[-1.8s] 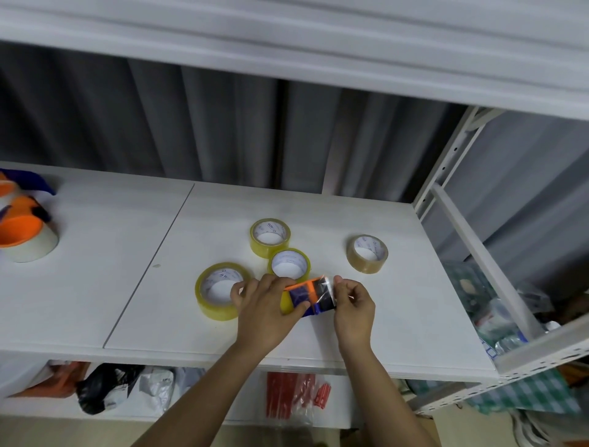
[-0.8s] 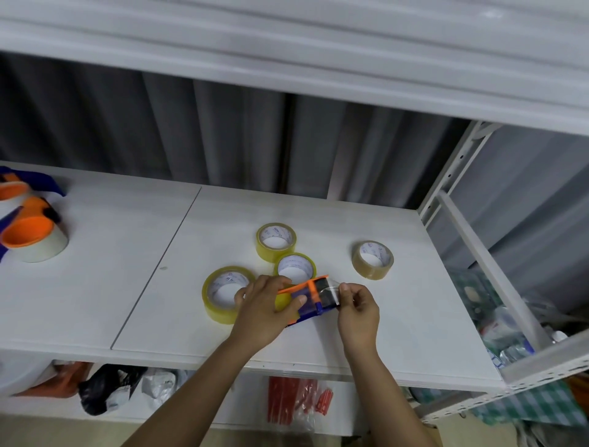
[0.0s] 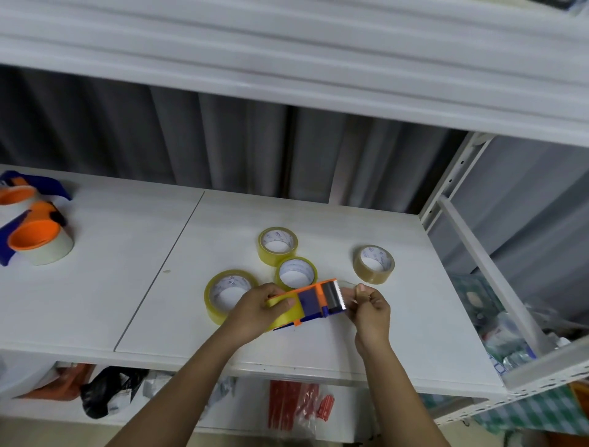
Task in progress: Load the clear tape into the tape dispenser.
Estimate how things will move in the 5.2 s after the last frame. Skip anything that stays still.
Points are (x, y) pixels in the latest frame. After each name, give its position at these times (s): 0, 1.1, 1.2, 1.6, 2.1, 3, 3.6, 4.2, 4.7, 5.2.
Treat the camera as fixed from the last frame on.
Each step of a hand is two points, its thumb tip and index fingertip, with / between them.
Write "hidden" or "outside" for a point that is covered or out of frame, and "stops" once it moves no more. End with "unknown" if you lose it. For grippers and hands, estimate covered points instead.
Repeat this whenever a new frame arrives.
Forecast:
orange and blue tape dispenser with yellow tape: (302, 305) (308, 300) (309, 300) (306, 300) (305, 300) (306, 301) (301, 299) (298, 293) (239, 324) (135, 310)
left hand: (292, 298)/(287, 303) (323, 318)/(304, 285) (325, 320)/(305, 286) (323, 318)/(301, 285) (321, 317)/(299, 287) (322, 319)/(300, 287) (320, 312)/(293, 283) (315, 304)/(289, 280) (252, 311)/(216, 294) (51, 336)/(81, 325)
right hand: (361, 286)/(350, 290) (332, 294)/(328, 305) (332, 299)/(330, 300) (350, 280)/(345, 281) (338, 282)/(331, 278) (327, 294)/(322, 286) (329, 319)/(322, 316) (324, 319)/(316, 299) (216, 407)/(253, 290) (103, 350)/(128, 297)

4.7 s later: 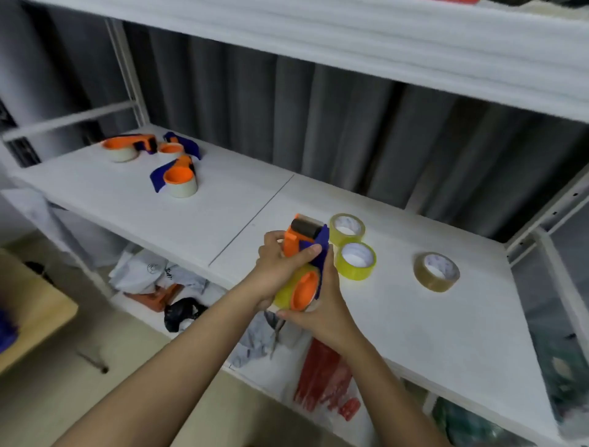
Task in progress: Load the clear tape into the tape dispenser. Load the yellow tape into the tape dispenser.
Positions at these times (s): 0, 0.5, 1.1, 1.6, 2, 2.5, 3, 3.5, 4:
orange and blue tape dispenser with yellow tape: (303, 265) (235, 233) (101, 176) (47, 156) (55, 156) stops
orange and blue tape dispenser: (132, 144) (132, 144) (132, 144) (132, 144) (132, 144) (135, 144) (118, 121) (138, 148) (201, 219)
clear tape roll: (121, 152) (121, 152) (121, 152) (121, 152) (121, 152) (115, 150) (99, 126) (118, 122) (193, 182)
left hand: (319, 246)/(293, 235) (193, 223)/(207, 225) (65, 171)/(76, 175) (15, 143)/(27, 148) (21, 140)/(33, 142) (53, 141)/(57, 132) (62, 135)/(60, 118) (98, 119)/(91, 87) (174, 166)/(189, 147)
right hand: (275, 310)/(321, 240) (214, 246)/(235, 219) (92, 175)/(130, 177) (109, 160)/(103, 158) (109, 155)/(108, 156) (110, 149)/(107, 141) (96, 127)/(89, 118) (109, 107)/(100, 100) (181, 158)/(183, 151)

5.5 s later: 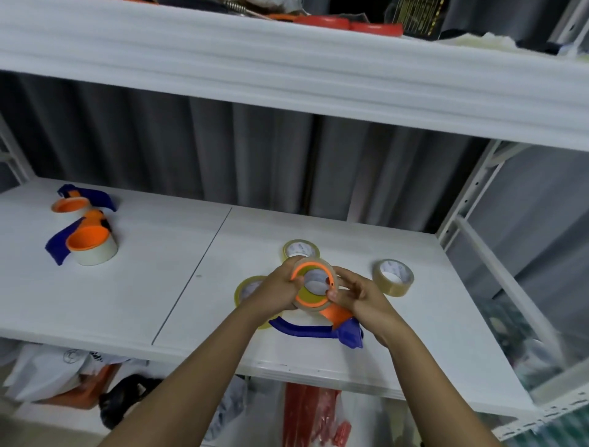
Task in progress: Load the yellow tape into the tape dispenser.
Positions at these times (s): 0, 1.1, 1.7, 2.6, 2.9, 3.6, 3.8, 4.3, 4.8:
orange and blue tape dispenser: (322, 313) (322, 307) (327, 308) (328, 318) (323, 313) (327, 281) (323, 275) (315, 307) (364, 304)
clear tape roll: (314, 283) (314, 281) (320, 282) (321, 283) (318, 279) (311, 268) (309, 263) (311, 271) (290, 258)
left hand: (305, 272)/(315, 262) (295, 269)/(302, 252) (305, 269)/(312, 252) (308, 265)/(318, 247) (319, 256)/(311, 236) (309, 239)/(310, 233) (309, 241)/(309, 229) (328, 291)/(321, 242) (309, 258)/(284, 226)
right hand: (325, 290)/(323, 268) (324, 287)/(321, 267) (334, 290)/(330, 266) (337, 266)/(327, 260) (331, 273)/(332, 254) (334, 258)/(334, 240) (330, 246)/(328, 233) (331, 238)/(311, 259) (375, 259)/(367, 261)

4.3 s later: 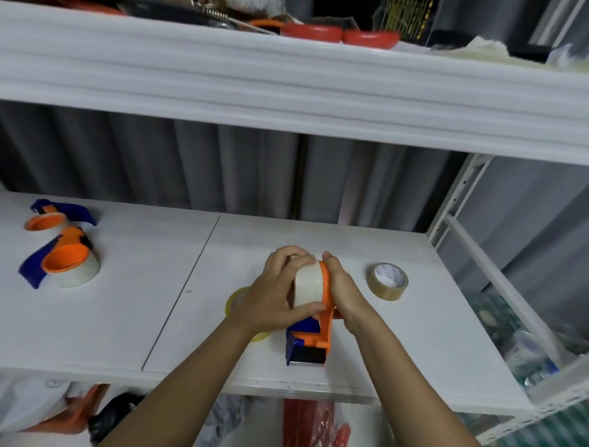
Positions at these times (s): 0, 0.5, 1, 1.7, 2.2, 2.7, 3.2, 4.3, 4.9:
orange and blue tape dispenser: (313, 321) (363, 315) (449, 318) (460, 281) (349, 301) (265, 304) (287, 296) (287, 298) (282, 306)
clear tape roll: (307, 286) (284, 271) (378, 295) (387, 312) stops
bright yellow tape roll: (311, 294) (311, 294) (311, 294) (311, 294) (310, 296) (309, 297) (324, 313) (318, 294) (310, 296)
left hand: (326, 306)/(316, 255) (304, 272)/(276, 239) (395, 322)/(386, 276) (408, 260)/(406, 239) (344, 280)/(352, 258) (281, 270)/(259, 271) (260, 261)/(268, 269) (289, 274)/(279, 266) (286, 276)/(282, 267)
right hand: (326, 250)/(306, 272) (372, 269)/(363, 271) (474, 290)/(468, 287) (473, 246)/(475, 243) (351, 235)/(328, 260) (296, 307)/(313, 276) (312, 322)/(328, 290) (324, 288)/(324, 266) (299, 313)/(322, 268)

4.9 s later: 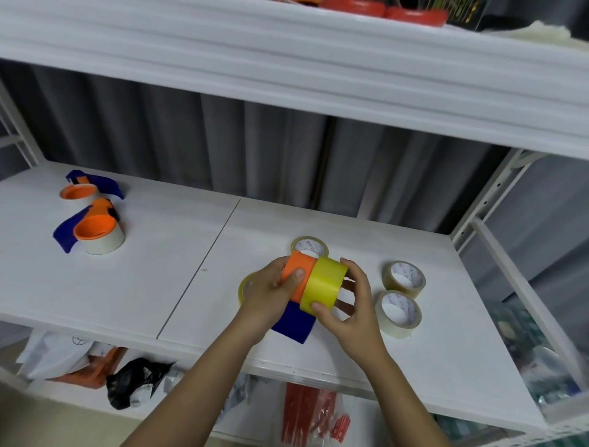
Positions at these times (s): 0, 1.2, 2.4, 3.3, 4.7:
orange and blue tape dispenser: (294, 293) (300, 301) (320, 317) (318, 311) (319, 312)
bright yellow tape roll: (323, 287) (308, 286) (314, 298) (313, 320) (313, 322)
left hand: (300, 264)/(297, 255) (293, 254)/(300, 261) (308, 261)/(311, 281) (315, 311)/(299, 321) (315, 310)/(303, 321)
right hand: (311, 302)/(338, 260) (344, 272)/(340, 244) (326, 290)/(319, 265) (329, 316)/(327, 305) (335, 320)/(335, 311)

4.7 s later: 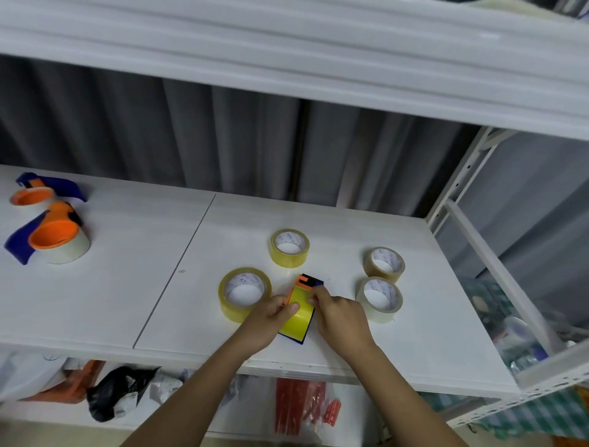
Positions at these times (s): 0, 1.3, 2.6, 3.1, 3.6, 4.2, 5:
orange and blue tape dispenser: (302, 305) (296, 319) (293, 322) (294, 323) (291, 325) (293, 323) (296, 321)
bright yellow tape roll: (297, 315) (287, 318) (285, 315) (286, 316) (285, 318) stops
left hand: (298, 303)/(287, 315) (286, 297)/(265, 314) (283, 297)/(285, 301) (283, 294)/(284, 297) (287, 291)/(283, 298) (287, 293)/(282, 301) (276, 299)/(282, 303)
right hand: (318, 311)/(318, 302) (309, 288)/(308, 296) (312, 300)/(300, 292) (312, 297)/(304, 280) (298, 286)/(306, 314) (313, 294)/(313, 306) (330, 287)/(333, 302)

